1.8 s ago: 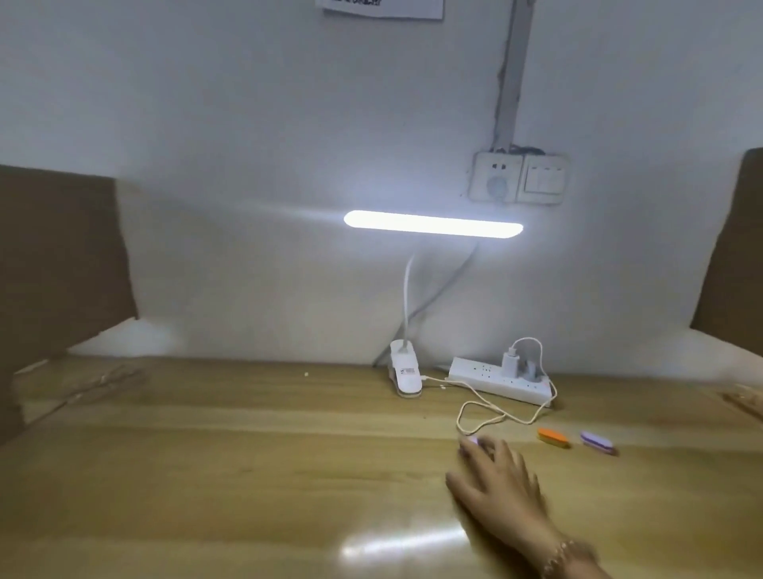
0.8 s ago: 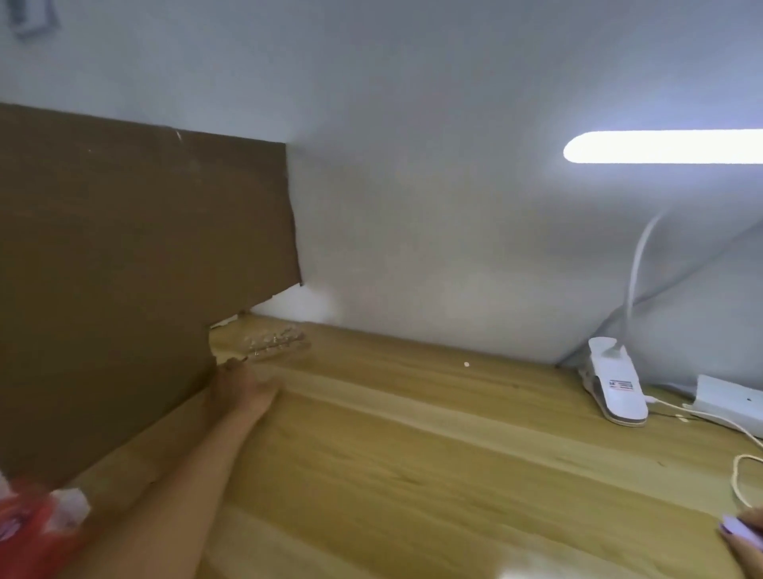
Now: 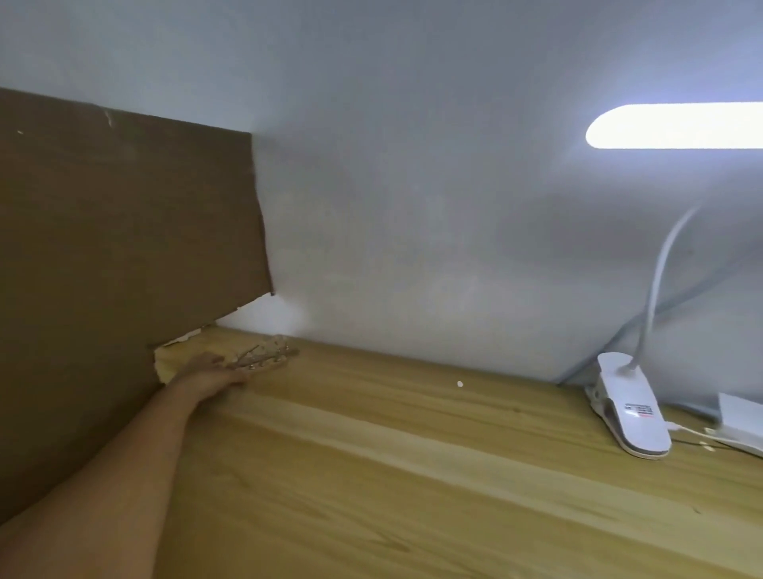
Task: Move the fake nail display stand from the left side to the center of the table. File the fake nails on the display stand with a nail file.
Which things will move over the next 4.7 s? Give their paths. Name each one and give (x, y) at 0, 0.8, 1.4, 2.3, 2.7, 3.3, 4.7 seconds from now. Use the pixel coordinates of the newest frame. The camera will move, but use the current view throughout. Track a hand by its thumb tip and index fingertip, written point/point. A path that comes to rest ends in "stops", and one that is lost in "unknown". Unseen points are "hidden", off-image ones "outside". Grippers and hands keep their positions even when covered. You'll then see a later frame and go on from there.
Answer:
clear fake nail on metal peg: hidden hidden (759, 571) outside outside outside outside

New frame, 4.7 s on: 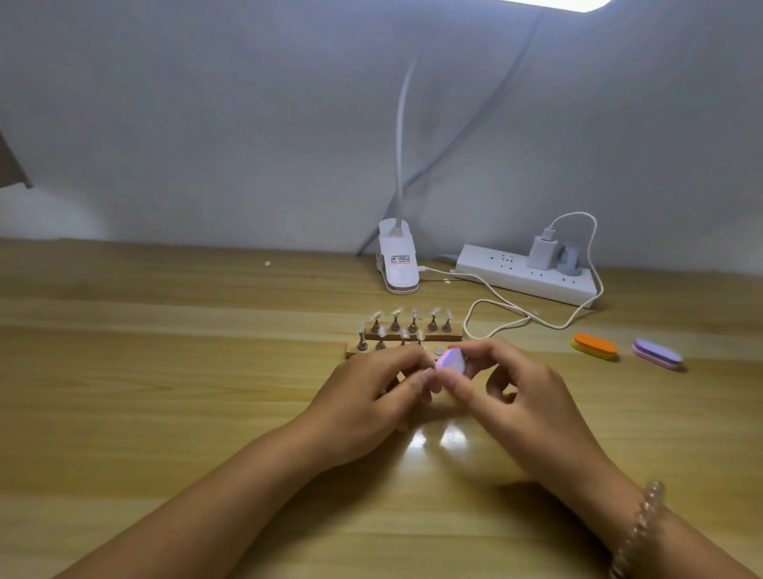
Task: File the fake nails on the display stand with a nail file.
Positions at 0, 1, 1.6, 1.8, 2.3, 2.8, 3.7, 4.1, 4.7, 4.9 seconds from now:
purple oval nail buffer: (451, 362) (444, 364) (452, 362) (454, 360) (446, 369) (451, 371) (473, 356) (448, 371) (443, 378) (456, 364)
left hand: (430, 372)/(437, 388) (421, 370)/(431, 384) (428, 368)/(434, 389) (427, 367)/(432, 390) (416, 368)/(427, 376) (427, 368)/(438, 381) (424, 367)/(437, 381) (425, 368)/(438, 386) (426, 370)/(441, 383) (423, 369)/(437, 379)
right hand: (437, 381)/(446, 361) (434, 382)/(440, 343) (437, 388)/(450, 348) (438, 386)/(454, 349) (437, 404)/(448, 355) (436, 398)/(460, 371) (452, 382)/(473, 356) (435, 401)/(457, 364) (434, 404)/(451, 367) (442, 396)/(458, 353)

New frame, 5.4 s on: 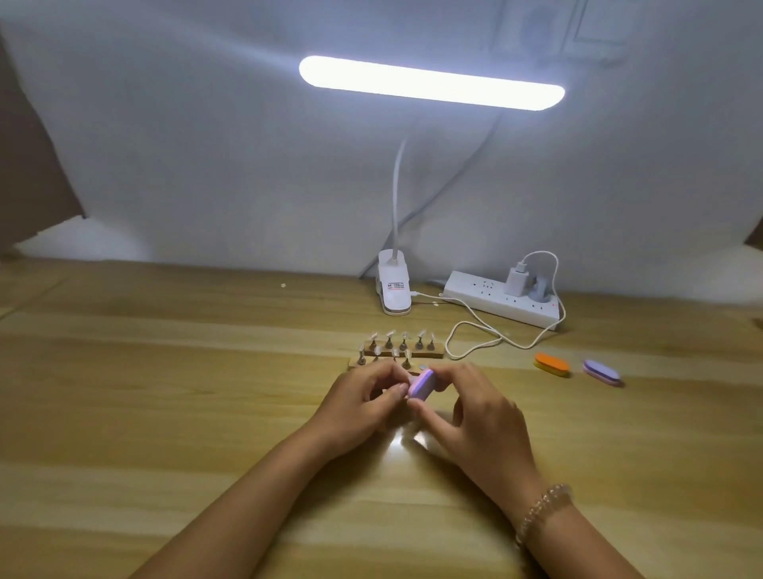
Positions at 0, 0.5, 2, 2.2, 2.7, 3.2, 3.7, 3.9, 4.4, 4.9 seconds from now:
purple oval nail buffer: (421, 386) (423, 385) (432, 387) (433, 393) (453, 371) (459, 367) (437, 378) (445, 375) (438, 379) (427, 394)
clear fake nail on metal peg: (408, 386) (412, 392) (419, 392) (419, 394) (424, 392) (424, 387) (423, 389) stops
left hand: (404, 385)/(413, 392) (410, 390)/(421, 391) (416, 397)/(425, 395) (418, 398)/(426, 396) (418, 394)/(425, 393) (418, 391)/(425, 394) (415, 391)/(426, 396) (414, 387)/(425, 396) (415, 387)/(426, 394) (414, 389)/(429, 387)
right hand: (413, 408)/(429, 380) (417, 401)/(421, 375) (420, 406)/(440, 386) (422, 411)/(443, 389) (437, 392)/(456, 372) (448, 383)/(460, 363) (426, 400)/(435, 371) (435, 394)/(446, 370) (426, 405)/(442, 380) (418, 417)/(431, 378)

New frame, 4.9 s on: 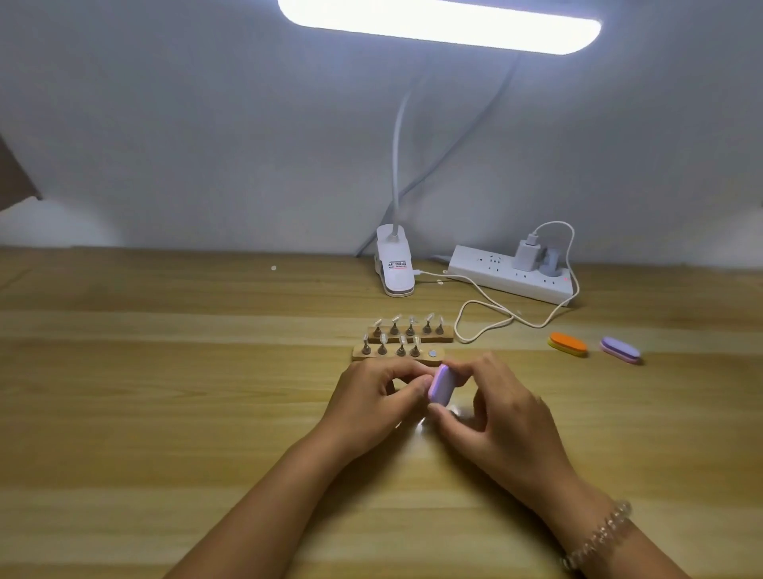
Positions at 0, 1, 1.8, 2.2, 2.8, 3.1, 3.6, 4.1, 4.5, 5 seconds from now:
purple oval nail buffer: (441, 386) (464, 360) (452, 370) (451, 366) (443, 380) (460, 366) (443, 377) (454, 368) (451, 372) (445, 376)
right hand: (433, 411)/(445, 368) (450, 383)/(466, 357) (439, 392)/(453, 369) (438, 391)/(451, 362) (433, 391)/(445, 372) (452, 376)/(462, 364) (433, 396)/(444, 365) (437, 392)/(451, 365) (436, 396)/(453, 373) (434, 394)/(448, 368)

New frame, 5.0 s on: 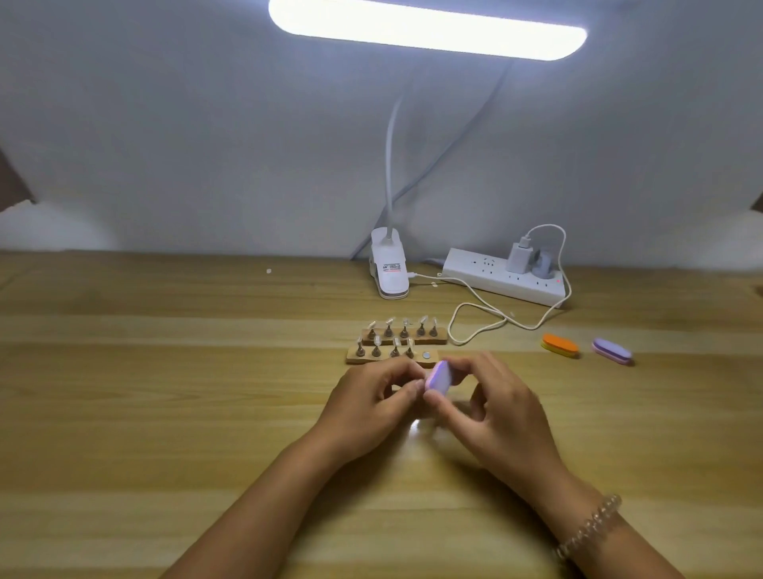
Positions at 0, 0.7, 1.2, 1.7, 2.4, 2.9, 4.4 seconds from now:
purple oval nail buffer: (438, 377) (433, 389) (437, 378) (450, 374) (430, 387) (433, 376) (483, 375)
left hand: (420, 382)/(432, 387) (420, 380)/(428, 387) (424, 383)/(428, 383) (427, 388)/(430, 390) (418, 381)/(430, 387) (421, 378)/(432, 387) (406, 374)/(422, 378)
right hand: (426, 395)/(441, 370) (425, 405)/(443, 382) (430, 390)/(441, 375) (440, 380)/(455, 375) (423, 401)/(438, 375) (427, 389)/(429, 362) (475, 392)/(478, 362)

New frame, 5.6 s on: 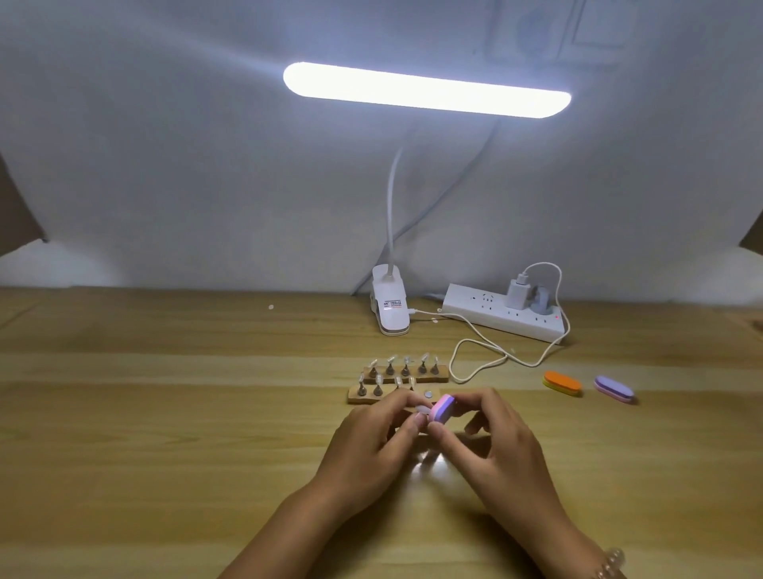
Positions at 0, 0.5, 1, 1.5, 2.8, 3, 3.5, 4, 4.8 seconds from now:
purple oval nail buffer: (441, 408) (442, 409) (452, 405) (442, 414) (510, 406) stops
clear fake nail on metal peg: (423, 412) (425, 414) (425, 412) (425, 415) (430, 415) (430, 410) (436, 384) stops
clear fake nail on metal peg: (411, 383) (411, 383) (411, 383) (411, 383) (411, 383) (411, 383) (411, 383) (413, 387) (431, 416)
left hand: (421, 415)/(435, 412) (423, 415)/(435, 415) (423, 414)/(436, 414) (422, 415)/(435, 414) (421, 416)/(420, 420) (420, 413)/(424, 415) (363, 391)/(338, 367) (370, 395)/(353, 373) (435, 426)/(436, 422)
right hand: (427, 433)/(444, 412) (428, 436)/(447, 416) (431, 428)/(453, 411) (427, 439)/(448, 418) (425, 435)/(419, 398) (423, 420)/(422, 409) (428, 385)/(432, 379) (408, 389)/(412, 376) (493, 414)/(506, 383)

